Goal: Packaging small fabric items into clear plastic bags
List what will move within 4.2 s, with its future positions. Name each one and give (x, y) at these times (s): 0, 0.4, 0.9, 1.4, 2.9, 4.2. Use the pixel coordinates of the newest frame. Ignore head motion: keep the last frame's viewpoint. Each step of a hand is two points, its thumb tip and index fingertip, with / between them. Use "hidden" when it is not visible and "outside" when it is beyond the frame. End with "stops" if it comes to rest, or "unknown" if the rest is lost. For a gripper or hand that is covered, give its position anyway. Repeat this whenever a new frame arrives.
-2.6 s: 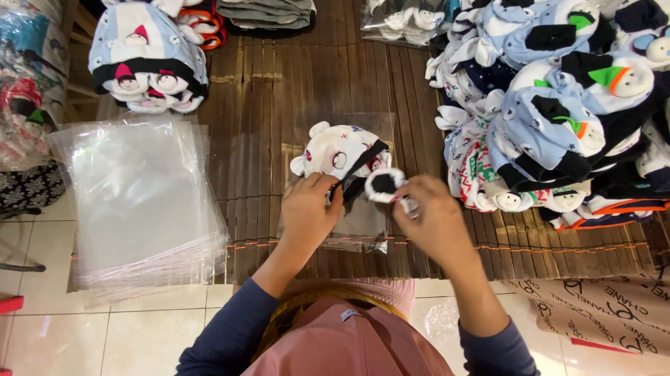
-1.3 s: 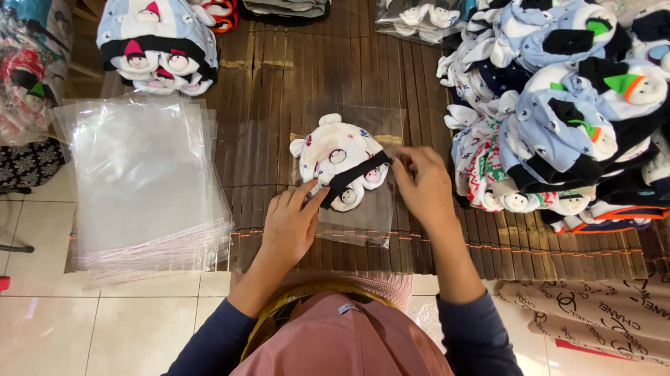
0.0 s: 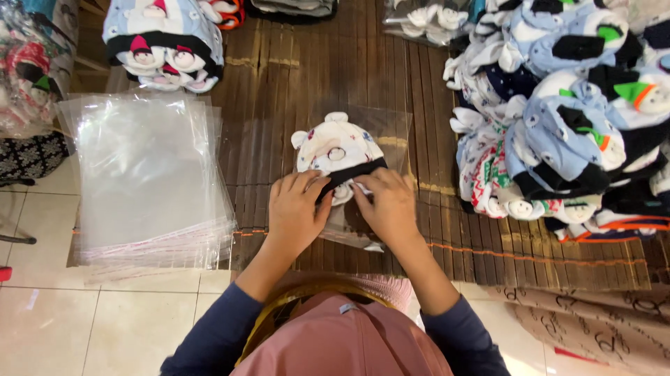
white patterned baby hat with black brim: (336, 151) (336, 154) (338, 156) (333, 155) (465, 190) (393, 206)
white baby bootie: (341, 193) (339, 193) (342, 199) (340, 198) (461, 239) (418, 252)
clear plastic bag: (354, 180) (354, 180) (354, 180) (354, 180) (339, 155) (341, 140)
left hand: (329, 190)/(327, 175) (306, 199)/(329, 177) (311, 204)/(329, 186) (319, 192)/(330, 180) (318, 210)/(338, 190) (335, 192)/(330, 150)
right hand: (358, 186)/(360, 180) (366, 166)/(380, 161) (356, 167)/(380, 138) (351, 186)/(342, 168) (470, 219)/(481, 210) (416, 242)/(422, 225)

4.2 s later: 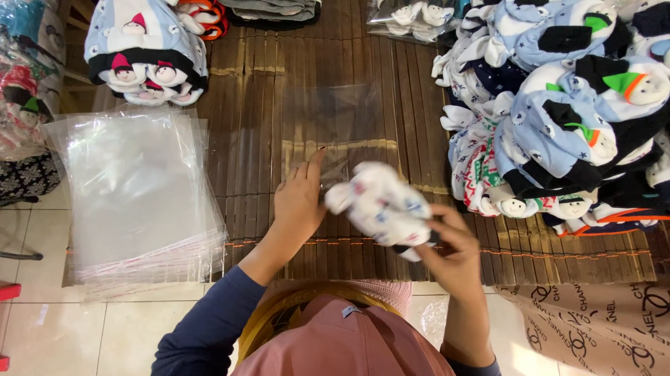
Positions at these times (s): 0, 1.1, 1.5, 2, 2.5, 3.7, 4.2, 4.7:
white patterned baby hat with black brim: (384, 206) (371, 202) (370, 195) (334, 182) (334, 179) (317, 156) (312, 143) (311, 134)
white baby bootie: (410, 252) (400, 241) (394, 235) hidden hidden hidden (311, 184) (312, 170)
clear plastic bag: (330, 141) (319, 130) (317, 140) (316, 149) (327, 164) (318, 160) stops
left hand: (326, 194)/(320, 151) (318, 185)/(329, 176) (326, 195)/(336, 183) (339, 205)/(354, 181) (329, 226)/(334, 200) (326, 225)/(337, 207) (325, 227)/(335, 208) (319, 251)/(309, 212)
right hand: (409, 241)/(413, 224) (394, 230)/(395, 215) (392, 220)/(392, 205) (355, 224)/(356, 203) (331, 243)/(341, 214) (333, 198)/(318, 170) (324, 211)/(322, 181) (358, 253)/(343, 225)

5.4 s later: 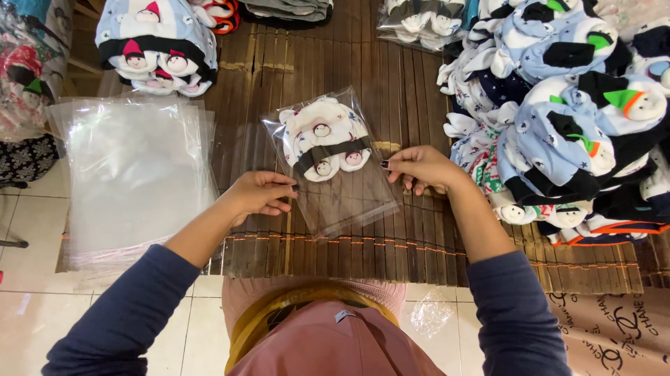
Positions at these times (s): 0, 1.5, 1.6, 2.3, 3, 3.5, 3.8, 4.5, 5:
white patterned baby hat with black brim: (322, 133) (330, 143) (332, 142) (337, 149) outside outside outside outside outside
white baby bootie: (322, 168) (331, 179) (334, 179) (343, 184) hidden hidden hidden (418, 1) (418, 1)
white baby bootie: (354, 159) (363, 168) (365, 168) (370, 168) hidden hidden hidden (450, 4) (450, 4)
clear plastic bag: (330, 162) (332, 154) (334, 153) (340, 157) outside outside outside outside outside
left hand: (290, 192)/(292, 184) (287, 184)/(280, 167) (294, 189)/(287, 166) (302, 208)/(307, 189) (298, 212)/(305, 200) (301, 210)/(308, 197) (300, 208)/(307, 196) (187, 199)/(153, 177) (152, 205)/(143, 191)
right hand: (391, 166)/(389, 167) (384, 160)/(395, 162) (384, 154)/(393, 154) (381, 154)/(386, 150) outside (388, 7)/outside (395, 16)/outside (364, 148)/(363, 121) (388, 211)/(388, 193)

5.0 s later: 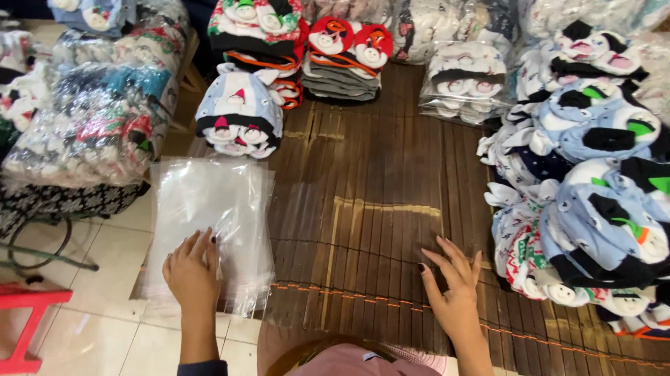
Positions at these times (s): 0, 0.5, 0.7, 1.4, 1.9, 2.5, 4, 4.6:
clear plastic bag: (213, 230) (224, 231) (256, 234) (273, 233) stops
red baby hat with white ears: (349, 55) (349, 55) (349, 55) (349, 55) (347, 52) (345, 49) (445, 103) (411, 241)
red baby bootie: (373, 46) (373, 46) (373, 46) (373, 46) (370, 45) (370, 41) hidden (442, 237)
red baby bootie: (331, 37) (331, 37) (331, 37) (331, 37) (328, 41) (338, 37) hidden (396, 263)
left hand: (214, 245)/(210, 233) (250, 249)/(245, 235) (283, 261)/(275, 246) (286, 282)/(280, 258) (286, 280)/(287, 258) (287, 283)/(289, 261) (301, 287)/(301, 260) (369, 297)/(369, 267)
right hand: (424, 272)/(425, 254) (414, 274)/(414, 258) (400, 243)/(399, 225) (334, 73)/(341, 33) (341, 62)/(343, 41) (361, 49)/(364, 31) (481, 108)/(466, 102) (423, 292)/(421, 257)

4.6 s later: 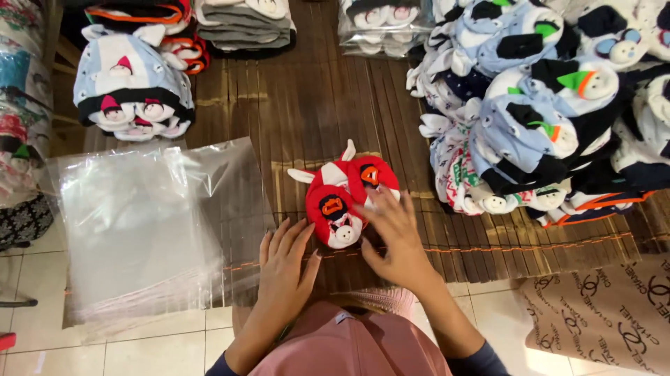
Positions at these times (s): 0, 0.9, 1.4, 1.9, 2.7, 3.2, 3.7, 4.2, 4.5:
red baby bootie: (373, 180) (375, 186) (404, 207) (403, 202) (377, 209) (376, 214) (379, 212) (376, 203) (369, 201)
red baby bootie: (334, 215) (330, 211) (262, 207) stops
left hand: (317, 254)/(312, 224) (323, 240)/(320, 218) (318, 238)/(310, 209) (342, 209)/(340, 206) (346, 205)/(346, 201) (345, 217)/(347, 210) (347, 228)/(344, 206) (332, 225)/(340, 213) (330, 224)/(342, 212)
right hand: (369, 236)/(360, 203) (390, 195)/(396, 178) (405, 221)/(420, 199) (396, 227)/(407, 210) (375, 223)/(378, 214) (374, 232)/(380, 208) (376, 222)/(380, 203) (373, 213)/(379, 200) (370, 217)/(372, 202)

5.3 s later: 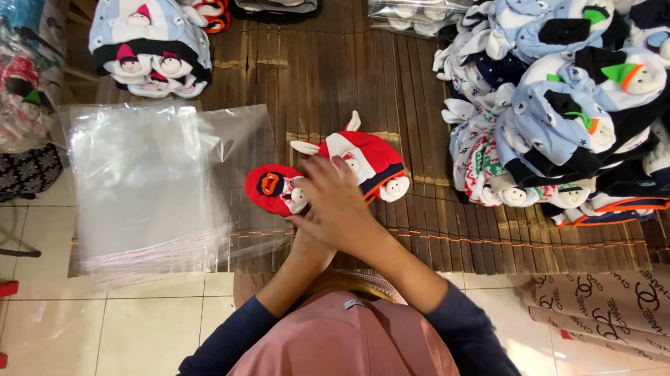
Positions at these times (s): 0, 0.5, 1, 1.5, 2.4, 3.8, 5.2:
red baby hat with white ears: (361, 164) (362, 165) (357, 167) (356, 167) (348, 164) (348, 172) (351, 180)
red baby bootie: (393, 188) (393, 188) (393, 188) (393, 188) (393, 188) (393, 188) (376, 215)
red baby bootie: (275, 189) (273, 189) (396, 166) (376, 206) (347, 212) (342, 214) (359, 221)
left hand: (349, 218)/(357, 206) (349, 214)/(349, 200) (354, 208)/(348, 197) (350, 201)/(349, 196) (334, 211)/(334, 201) (315, 212)/(328, 190) (343, 219)/(357, 198)
right hand: (295, 219)/(301, 182) (291, 210)/(289, 185) (395, 198)/(398, 178) (381, 230)/(381, 212) (354, 221)/(352, 208) (347, 223)/(343, 211) (363, 242)/(361, 197)

